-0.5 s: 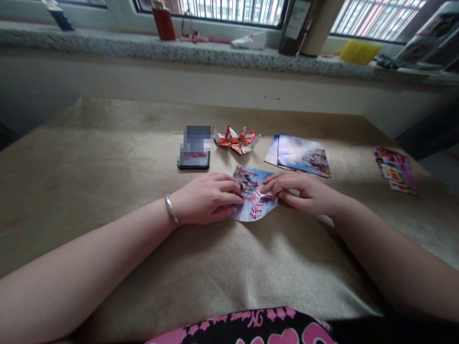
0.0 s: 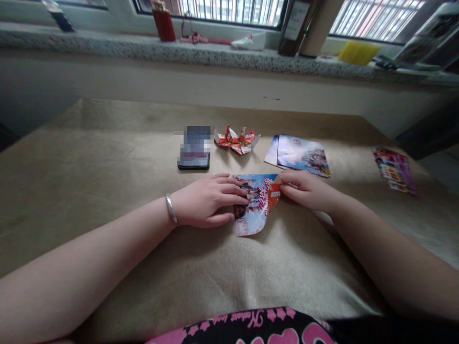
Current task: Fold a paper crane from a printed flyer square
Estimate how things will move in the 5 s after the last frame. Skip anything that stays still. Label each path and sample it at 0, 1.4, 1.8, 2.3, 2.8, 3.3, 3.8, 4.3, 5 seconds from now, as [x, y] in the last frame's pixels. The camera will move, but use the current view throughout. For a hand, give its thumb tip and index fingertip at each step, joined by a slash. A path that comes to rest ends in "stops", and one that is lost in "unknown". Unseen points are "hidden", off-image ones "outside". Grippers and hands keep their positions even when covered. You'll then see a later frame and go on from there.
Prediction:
printed flyer square being folded: [255, 201] [253, 210] [253, 210] [252, 209] [252, 208] [251, 208] [250, 208] [250, 206] [248, 203]
left hand: [234, 215]/[252, 205] [236, 209]/[251, 203] [225, 199]/[239, 195] [224, 200]/[239, 195] [222, 197]/[236, 198] [222, 196]/[237, 195] [222, 196]/[235, 196] [229, 197]/[238, 194] [233, 199]/[240, 194]
right hand: [279, 188]/[277, 196] [262, 203]/[251, 202] [270, 205]/[253, 200] [270, 201]/[248, 194] [262, 214]/[245, 195] [256, 213]/[240, 193] [255, 213]/[239, 193] [255, 210]/[239, 192] [257, 203]/[250, 201]

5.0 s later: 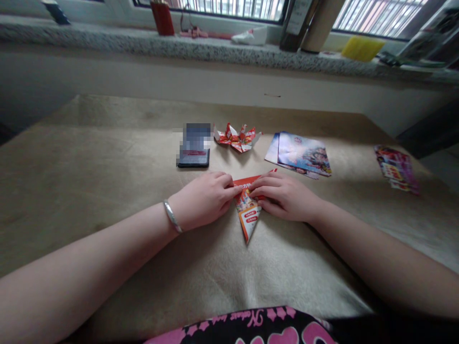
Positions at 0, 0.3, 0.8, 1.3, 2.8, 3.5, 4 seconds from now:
left hand: [234, 198]/[241, 193] [237, 198]/[240, 194] [240, 208]/[244, 196] [239, 210]/[249, 195] [237, 217]/[258, 202] stops
right hand: [258, 203]/[251, 200] [258, 200]/[251, 201] [260, 198]/[252, 199] [263, 199]/[259, 202] [275, 203]/[267, 207] [277, 197]/[270, 201] [279, 188]/[275, 191]

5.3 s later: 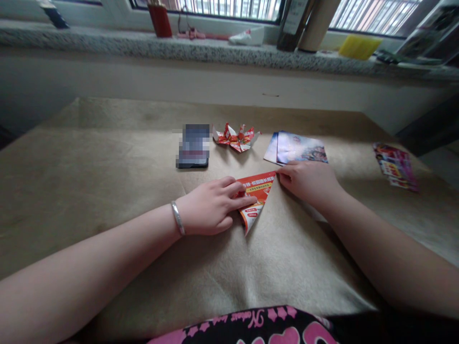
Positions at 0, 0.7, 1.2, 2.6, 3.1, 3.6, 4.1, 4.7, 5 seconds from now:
printed flyer square being folded: [253, 195] [253, 195] [254, 195] [257, 186] [250, 183] stops
left hand: [233, 216]/[257, 200] [235, 216]/[258, 200] [235, 216]/[258, 200] [238, 212]/[250, 211] [237, 201]/[252, 201] [238, 202]/[251, 201] [238, 197]/[249, 195] [231, 196]/[242, 196] [226, 195]/[234, 196]
right hand: [282, 173]/[280, 175] [278, 197]/[275, 203] [277, 208]/[272, 216] [272, 192]/[276, 185] [265, 197]/[255, 200] stops

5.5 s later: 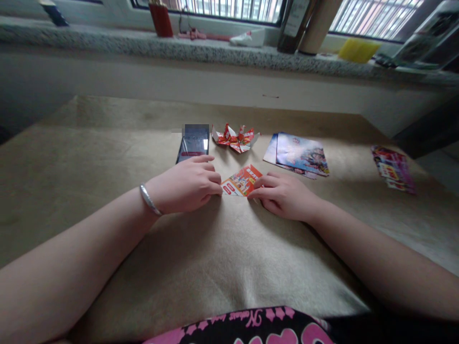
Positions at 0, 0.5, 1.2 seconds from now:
left hand: [213, 192]/[222, 198] [207, 189]/[212, 199] [202, 189]/[200, 196]

